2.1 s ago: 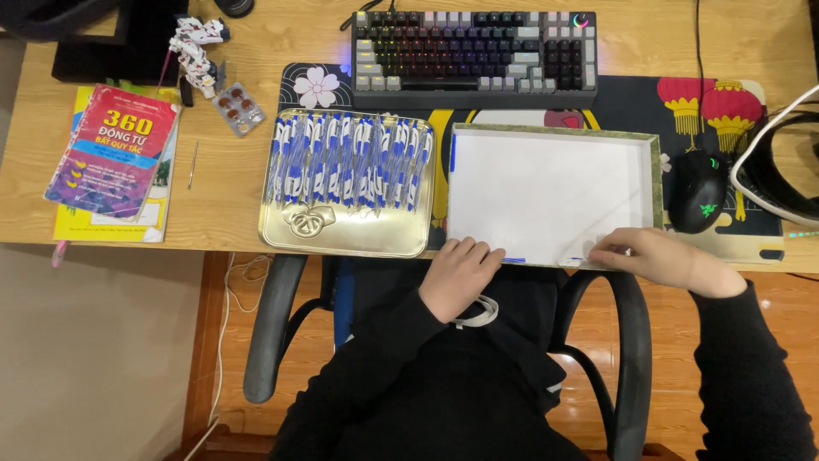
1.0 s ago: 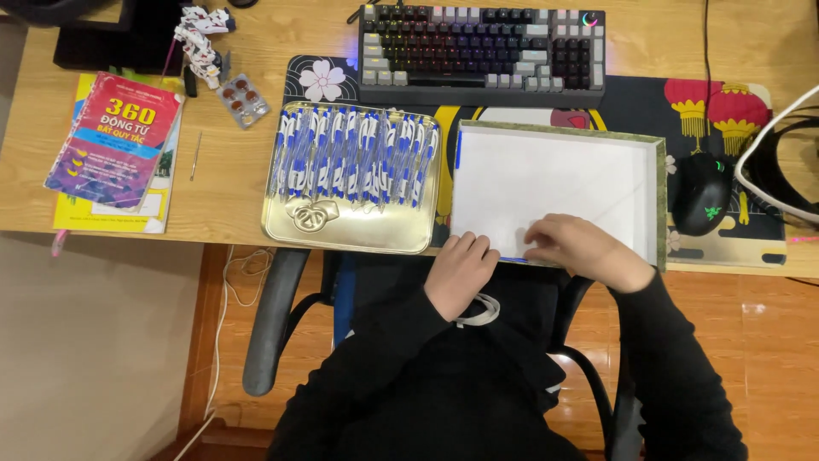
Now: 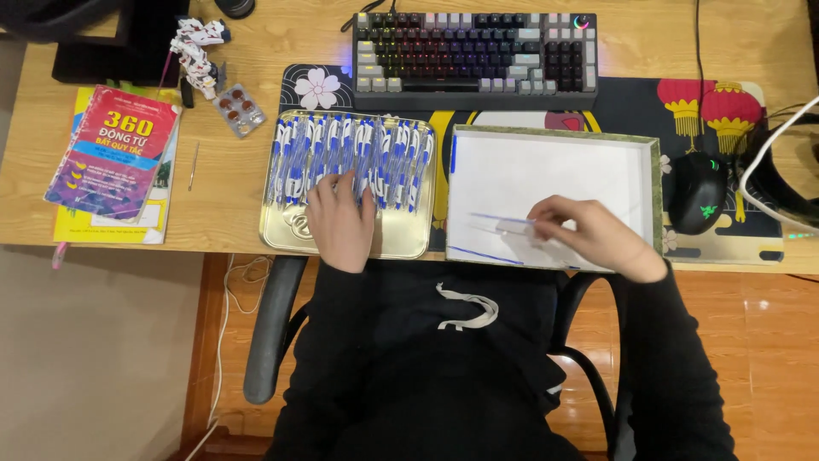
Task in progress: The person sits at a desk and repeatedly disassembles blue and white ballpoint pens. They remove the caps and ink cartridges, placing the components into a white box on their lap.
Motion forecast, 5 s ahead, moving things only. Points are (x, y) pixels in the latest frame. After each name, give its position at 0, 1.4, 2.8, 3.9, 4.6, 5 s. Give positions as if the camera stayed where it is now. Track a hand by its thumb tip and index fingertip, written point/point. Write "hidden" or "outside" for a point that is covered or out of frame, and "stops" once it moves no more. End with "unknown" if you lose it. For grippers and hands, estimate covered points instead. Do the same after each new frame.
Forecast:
thin blue ink refill: (502, 219) (517, 241) (541, 281) (539, 279) (640, 272) (698, 179)
clear and white ballpoint pen: hidden (497, 314) (477, 270) (481, 272) (487, 281) (486, 281)
blue pen plunger cap: hidden hidden (458, 236) (502, 265) (576, 255) (645, 176)
left hand: (364, 191)/(355, 175) (512, 307)/(526, 283) (477, 260)/(475, 242) (496, 270)/(489, 258) (501, 281)/(508, 266) (501, 285)/(507, 271)
right hand: (538, 230)/(529, 216) (532, 248)/(525, 246) (487, 266)/(486, 265) (499, 270)/(493, 257) (589, 244)/(582, 245) (650, 163)/(659, 154)

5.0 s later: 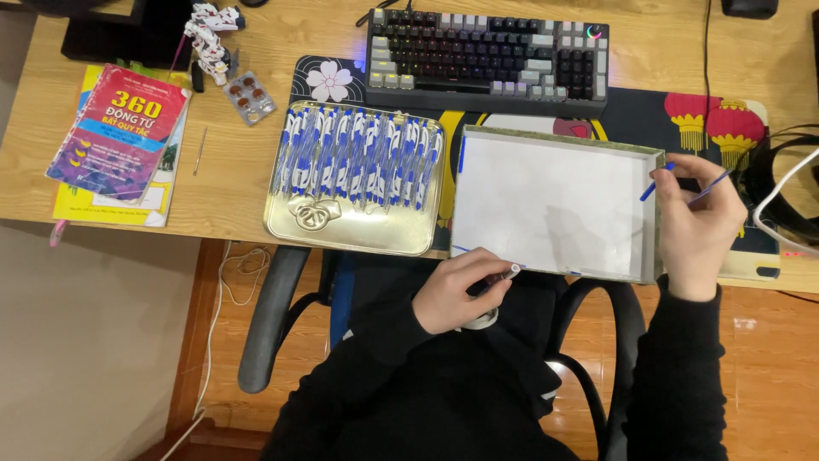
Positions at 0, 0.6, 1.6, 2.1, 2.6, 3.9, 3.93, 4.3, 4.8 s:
thin blue ink refill: (708, 188) (679, 184) (619, 184) (612, 170) (610, 172) (608, 159) (589, 161) (513, 132) (487, 155)
blue pen plunger cap: (655, 183) (635, 181) (623, 187) (619, 176) (618, 177) (602, 158) (586, 162) (492, 156) (470, 153)
right hand: (661, 170)/(670, 162) (640, 177)/(640, 173) (621, 190)/(621, 184) (618, 179)/(622, 173) (616, 177)/(620, 171) (601, 165)/(601, 157) (586, 168)/(587, 161) (504, 147)/(515, 133) (476, 164)/(481, 148)

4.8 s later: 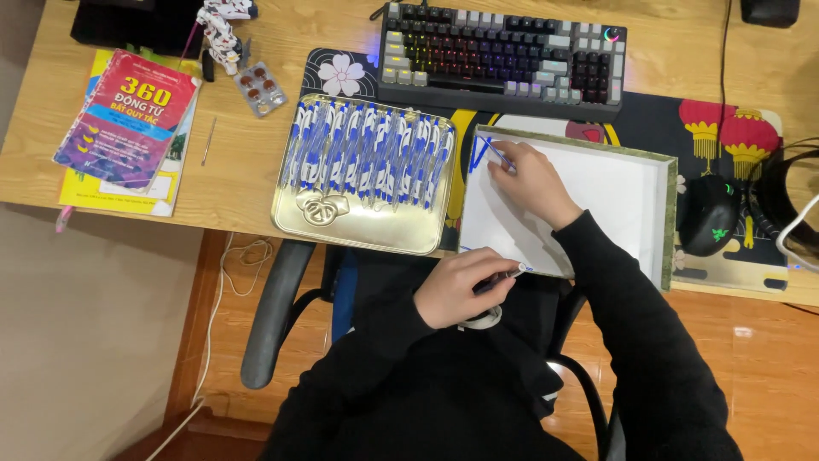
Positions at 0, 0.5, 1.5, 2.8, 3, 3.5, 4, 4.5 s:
thin blue ink refill: (499, 155) (495, 151) (550, 169) (581, 205) (590, 223) (623, 221) (601, 190) (640, 154)
clear and white ballpoint pen: (500, 277) (504, 274) (502, 203) (579, 212) (582, 226) (614, 270) stops
thin blue ink refill: hidden hidden hidden (471, 216) (466, 213) (508, 210) (535, 214) (503, 190)
left hand: (513, 280)/(519, 267) (516, 279)/(524, 264) (455, 218)/(455, 207) (481, 235)/(486, 236) (477, 229)/(481, 232) (491, 235)/(496, 233) (508, 245)/(512, 245) (482, 228)/(482, 221)
right hand: (488, 164)/(494, 148) (495, 159)/(483, 137) (518, 197)/(513, 184) (577, 220)/(573, 213) (593, 236)/(590, 238) (612, 237)/(607, 227) (567, 195)/(559, 180) (634, 169)/(631, 153)

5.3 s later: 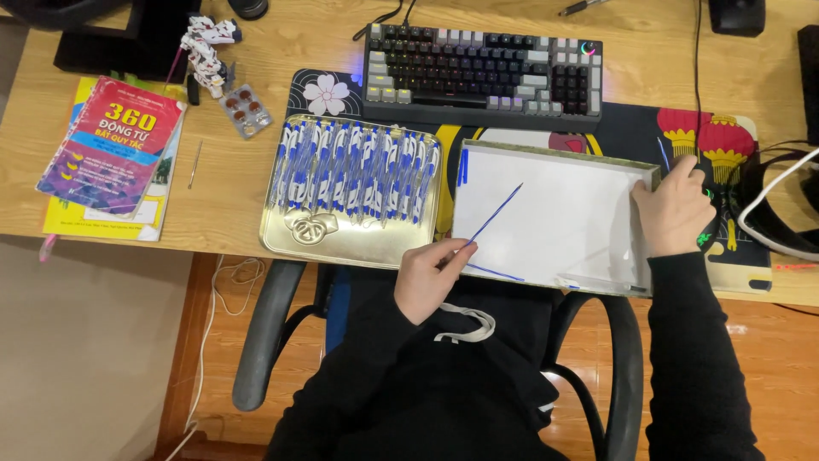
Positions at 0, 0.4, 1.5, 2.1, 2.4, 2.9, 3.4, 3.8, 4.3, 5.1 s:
thin blue ink refill: (664, 156) (671, 156) (504, 245) (681, 196) (697, 191) (670, 259) (709, 273) (661, 299) (598, 314) (543, 359)
thin blue ink refill: (495, 214) (495, 212) (497, 265) (496, 277) (496, 277) (496, 277) (496, 277) (496, 277) hidden hidden
clear and white ballpoint pen: hidden hidden hidden hidden hidden hidden hidden (331, 178) (395, 215) (494, 297)
blue pen plunger cap: hidden hidden hidden hidden hidden hidden hidden hidden (365, 248) (472, 285)
left hand: (471, 252)/(473, 245) (475, 253)/(474, 247) (490, 279)/(489, 266) (492, 277)/(485, 274) (497, 286)/(476, 275) (362, 187)/(340, 167) (346, 189)/(338, 177) (352, 196)/(342, 192) (397, 225)/(393, 217) (496, 290)/(496, 279)
right hand: (643, 181)/(680, 176) (639, 177)/(677, 179) (506, 246)/(499, 237) (684, 199)/(692, 188) (696, 194)/(706, 181) (668, 251)/(649, 222) (701, 253)/(667, 226) (648, 281)/(612, 254) (611, 291)/(560, 286) (509, 321)/(506, 313)

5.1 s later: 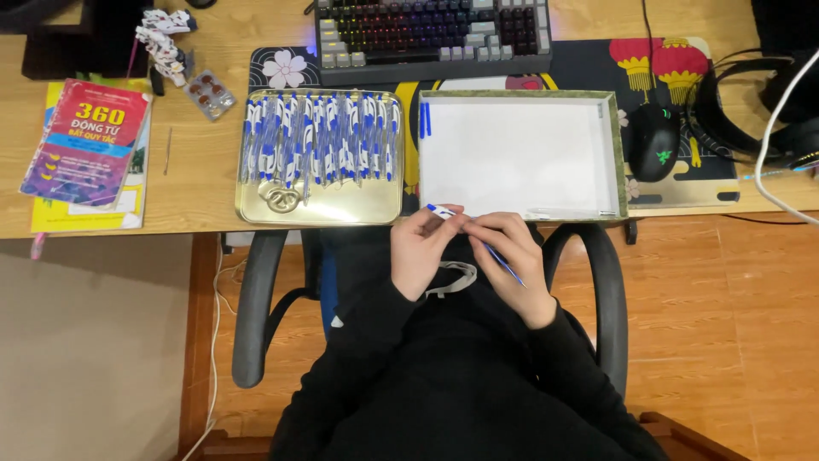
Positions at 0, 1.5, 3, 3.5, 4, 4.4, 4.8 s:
thin blue ink refill: (504, 264) (481, 116) (442, 171) (481, 133) (564, 88) (559, 155) (548, 136)
clear and white ballpoint pen: (456, 218) (481, 258) (409, 191) (447, 151) (534, 106) (559, 176) (560, 191)
blue pen plunger cap: (431, 207) (478, 150) (429, 120) stops
left hand: (460, 215)/(459, 205) (497, 261)/(501, 252) (399, 181)/(393, 160) (429, 193)/(443, 186) (431, 199)/(447, 199) (427, 196)/(442, 199) (434, 196)/(448, 199)
right hand: (470, 235)/(464, 226) (471, 130)/(475, 119) (436, 176)/(433, 178) (451, 147)/(452, 145) (546, 106)/(542, 81) (557, 177)/(558, 179) (531, 144)/(528, 157)

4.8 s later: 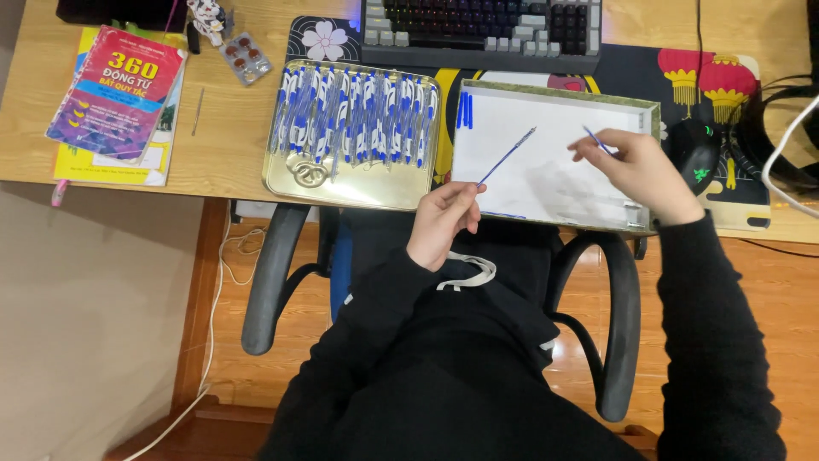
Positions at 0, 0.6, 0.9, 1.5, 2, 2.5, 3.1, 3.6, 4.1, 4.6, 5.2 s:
thin blue ink refill: (598, 141) (595, 97) (653, 89) (555, 132) (499, 172) (491, 187) (493, 181) (531, 173) (559, 177) (544, 187) (526, 223)
thin blue ink refill: (505, 156) (532, 148) (537, 133) (503, 141) (469, 177) (478, 198) (506, 207) (506, 207) (506, 207) (506, 207) hidden
clear and white ballpoint pen: hidden hidden hidden hidden hidden hidden hidden (335, 127) (500, 198) (487, 189) (471, 193)
left hand: (473, 188)/(486, 193) (476, 188)/(485, 194) (477, 185)/(487, 196) (474, 184)/(486, 184) (512, 226)/(516, 227) (511, 233)/(512, 239) (365, 144)/(350, 128) (348, 148)/(332, 130) (492, 216)/(499, 190) (480, 198)/(481, 186) (466, 184)/(465, 167)
right hand: (579, 147)/(573, 160) (580, 111)/(571, 123) (643, 105)/(645, 117) (536, 149)/(531, 166) (493, 180)/(490, 172) (485, 208)/(489, 203) (485, 199)/(487, 197) (513, 184)/(508, 191) (527, 181)/(527, 170) (536, 178)/(516, 168) (494, 206)/(481, 192)

